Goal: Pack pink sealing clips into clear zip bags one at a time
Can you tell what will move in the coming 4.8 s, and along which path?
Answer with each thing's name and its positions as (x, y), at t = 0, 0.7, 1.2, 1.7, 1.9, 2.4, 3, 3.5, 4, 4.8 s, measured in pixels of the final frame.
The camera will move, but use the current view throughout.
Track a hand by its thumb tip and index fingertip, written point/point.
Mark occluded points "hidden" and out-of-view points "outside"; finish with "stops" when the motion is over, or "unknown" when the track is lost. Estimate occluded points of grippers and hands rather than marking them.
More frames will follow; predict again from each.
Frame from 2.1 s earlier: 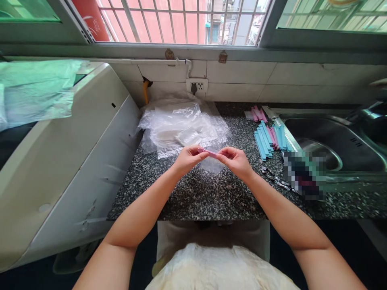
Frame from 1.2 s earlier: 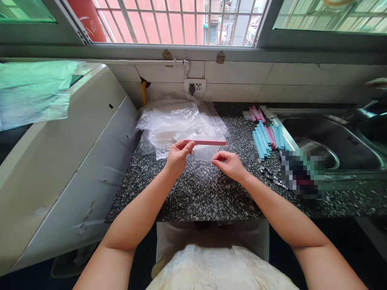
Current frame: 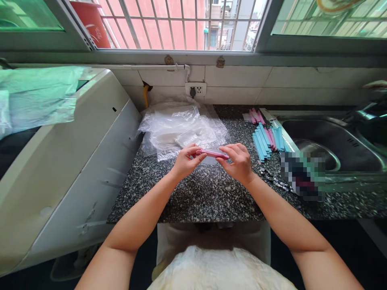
pink sealing clip: (213, 153) (212, 156) (214, 154) (224, 147) (233, 135) (254, 114) (262, 109) (261, 113) stops
small clear zip bag: (210, 158) (212, 160) (213, 160) (220, 155) (227, 144) (245, 123) (255, 113) (254, 115) stops
left hand: (207, 154)/(206, 156) (209, 155)/(207, 159) (211, 154)/(208, 155) (220, 143)/(218, 145) (229, 140)/(227, 139) (241, 126)/(239, 128) (249, 115)/(249, 118) (250, 115)/(249, 119) (248, 116)/(247, 118) (246, 115)/(242, 112)
right hand: (217, 157)/(217, 150) (221, 154)/(221, 159) (219, 157)/(218, 156) (230, 153)/(229, 151) (240, 143)/(240, 144) (258, 123)/(259, 123) (264, 113)/(264, 114) (262, 116)/(262, 117) (259, 117)/(261, 119) (262, 116)/(265, 118)

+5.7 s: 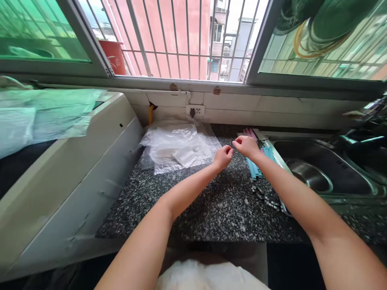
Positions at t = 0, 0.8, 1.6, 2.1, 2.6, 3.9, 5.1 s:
small clear zip bag: hidden hidden hidden (177, 140) (176, 132) (210, 172) (206, 191)
left hand: (231, 150)/(233, 154) (177, 133)/(176, 135) (176, 140)/(176, 139) (174, 141)/(176, 143) (175, 134)/(172, 129) (207, 179)/(201, 182) (207, 179)/(205, 182)
right hand: (233, 142)/(234, 144) (196, 156)/(196, 157) (178, 130)/(178, 129) (180, 134)/(179, 133) (181, 132)/(179, 133) (216, 171)/(218, 173) (209, 181)/(210, 184)

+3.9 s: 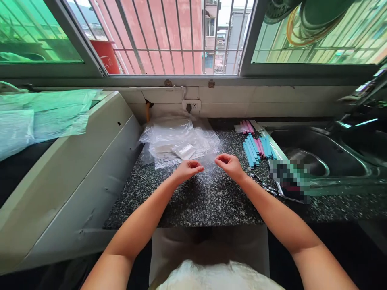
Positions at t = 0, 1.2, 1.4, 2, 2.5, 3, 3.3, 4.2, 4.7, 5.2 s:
small clear zip bag: (208, 162) (205, 179) (205, 179) (203, 177) (204, 177) (203, 176) stops
left hand: (206, 168)/(200, 172) (205, 168)/(204, 171) (206, 168)/(204, 172) (204, 166)/(203, 170) (204, 166)/(203, 170) (203, 165)/(200, 168) (204, 165)/(201, 168) (199, 162)/(197, 165) (199, 161)/(197, 164) (202, 164)/(199, 166)
right hand: (214, 160)/(216, 162) (207, 170)/(209, 172) (208, 170)/(210, 173) (208, 170)/(209, 173) (208, 170)/(209, 173) (208, 169)/(210, 172) (209, 169)/(210, 173) (210, 168)/(211, 171) stops

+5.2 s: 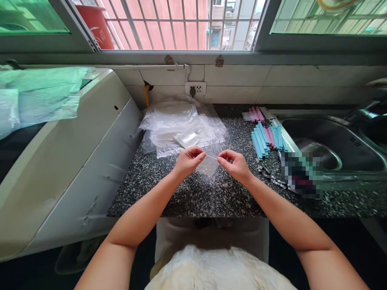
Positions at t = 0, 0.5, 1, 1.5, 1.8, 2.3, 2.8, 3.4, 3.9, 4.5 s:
small clear zip bag: (208, 165) (212, 167) (219, 156) (217, 163) (211, 169) (206, 158) (205, 157) (207, 165) (210, 159) (211, 161)
left hand: (208, 154)/(204, 157) (211, 156)/(209, 160) (214, 163)/(209, 170) (214, 161)/(209, 164) (212, 157)/(208, 162) (202, 146)/(200, 152) (201, 146)/(200, 152) (207, 152)/(204, 158) (210, 154)/(205, 158) (210, 156)/(205, 162)
right hand: (218, 158)/(218, 161) (218, 158)/(220, 161) (227, 150)/(228, 153) (223, 153)/(224, 157) (216, 159)/(218, 162) (209, 167)/(211, 169) (209, 168)/(211, 172) (216, 159)/(218, 164) (219, 156)/(220, 161) (218, 156)/(219, 160)

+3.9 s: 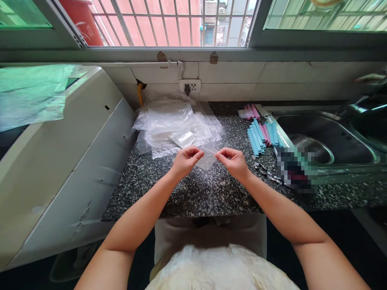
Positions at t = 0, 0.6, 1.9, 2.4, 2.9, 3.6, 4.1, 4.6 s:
pink sealing clip: hidden hidden hidden hidden (262, 133) (257, 132) (253, 118) (212, 143)
left hand: (206, 153)/(201, 158) (207, 155)/(202, 161) (202, 152)/(198, 157) (201, 152)/(198, 157) stops
right hand: (215, 154)/(217, 159) (215, 154)/(216, 158) (265, 132)/(269, 132) (265, 133)/(272, 132) (259, 135)/(265, 137) (254, 132)/(260, 133) (253, 123)/(254, 125) (215, 147)/(216, 149)

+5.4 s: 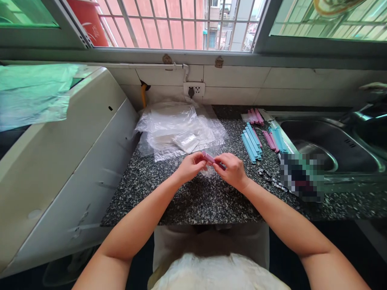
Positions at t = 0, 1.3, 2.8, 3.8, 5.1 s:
left hand: (208, 162)/(209, 161) (202, 151)/(206, 167) (204, 152)/(201, 167) stops
right hand: (213, 163)/(213, 163) (212, 166)/(212, 166) (211, 168)/(217, 170) stops

